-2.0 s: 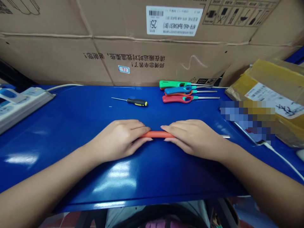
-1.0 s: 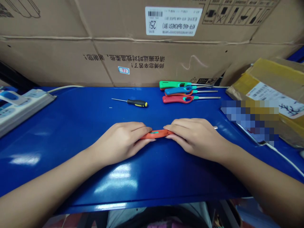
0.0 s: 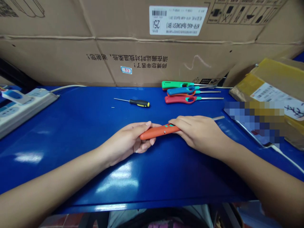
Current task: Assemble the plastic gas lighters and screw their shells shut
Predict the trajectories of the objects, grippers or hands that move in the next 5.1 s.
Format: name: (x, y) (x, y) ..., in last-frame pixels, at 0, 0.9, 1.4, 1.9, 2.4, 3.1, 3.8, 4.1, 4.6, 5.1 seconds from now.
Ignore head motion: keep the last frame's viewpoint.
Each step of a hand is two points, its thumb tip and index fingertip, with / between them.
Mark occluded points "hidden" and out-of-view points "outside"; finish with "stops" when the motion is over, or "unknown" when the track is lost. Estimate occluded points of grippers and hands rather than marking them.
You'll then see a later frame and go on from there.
orange gas lighter: (170, 129) (174, 131) (173, 135) stops
black and yellow screwdriver: (135, 103) (135, 103) (135, 103) (137, 105) (164, 95) (177, 119) (167, 117) (165, 117) (163, 117) (163, 117)
tiny metal screw: (113, 107) (113, 107) hidden hidden hidden (138, 116) (135, 113) (135, 112) stops
left hand: (155, 121)/(164, 130) (155, 137)/(158, 128) (108, 107)/(107, 97) (112, 102)/(110, 98) (133, 105)/(135, 108) (136, 116)/(136, 113) (132, 115)/(134, 111) (132, 114)/(133, 109) stops
right hand: (176, 129)/(171, 125) (171, 128)/(174, 129) (146, 111)/(146, 101) (139, 109)/(142, 107) (172, 105)/(174, 107) (183, 127)/(187, 112) (171, 124)/(173, 112) (170, 124)/(172, 113) (170, 124)/(169, 114) (168, 124)/(169, 113)

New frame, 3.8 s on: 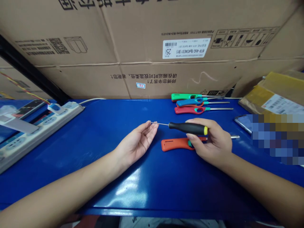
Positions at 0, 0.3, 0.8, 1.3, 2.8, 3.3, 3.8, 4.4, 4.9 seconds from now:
black and yellow screwdriver: (180, 127) (178, 126) (177, 126) (176, 126) (204, 111) (204, 115) (205, 116) stops
tiny metal screw: (152, 122) (151, 122) (150, 121) (150, 121) (165, 129) (167, 133) stops
left hand: (148, 124)/(150, 121) (148, 124)/(149, 119) (146, 123)/(148, 120) (146, 123)/(148, 119) (168, 135)/(168, 129) (167, 136)/(169, 137) (167, 136)/(169, 138) stops
right hand: (186, 133)/(188, 123) (185, 133)/(187, 123) (184, 133)/(185, 124) (183, 133)/(184, 123) (219, 102)/(217, 108) (219, 108)/(213, 104) (221, 112)/(216, 105) stops

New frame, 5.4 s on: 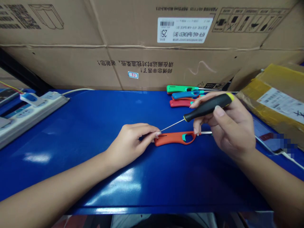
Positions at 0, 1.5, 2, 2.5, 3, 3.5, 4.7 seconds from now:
black and yellow screwdriver: (197, 113) (192, 111) (178, 122) (178, 125) (174, 128) (166, 129) (174, 128)
tiny metal screw: (159, 132) (166, 140) (157, 152) (157, 150) hidden hidden hidden
left hand: (159, 133)/(161, 136) (170, 157)/(171, 141) (170, 158)/(169, 142) stops
right hand: (213, 108)/(203, 101) (203, 96)/(195, 97) (185, 111)/(178, 110) (183, 120)/(177, 112) (177, 129)/(172, 117) (171, 130)/(169, 103) (181, 128)/(171, 99)

